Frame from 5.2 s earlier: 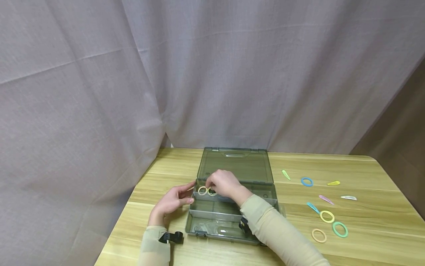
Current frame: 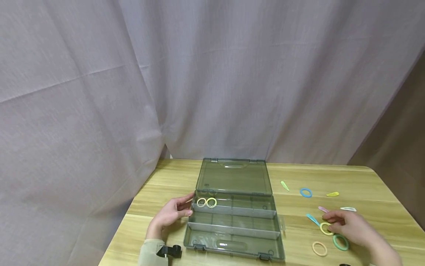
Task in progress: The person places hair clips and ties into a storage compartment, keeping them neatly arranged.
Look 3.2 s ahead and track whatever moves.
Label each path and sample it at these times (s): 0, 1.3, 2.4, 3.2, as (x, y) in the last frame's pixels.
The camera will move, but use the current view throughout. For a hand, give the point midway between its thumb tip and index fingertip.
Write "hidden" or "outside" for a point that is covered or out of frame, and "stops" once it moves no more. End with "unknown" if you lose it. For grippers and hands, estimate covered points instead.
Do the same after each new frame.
yellow hair tie: (327, 228) (327, 229) (329, 223) (327, 219)

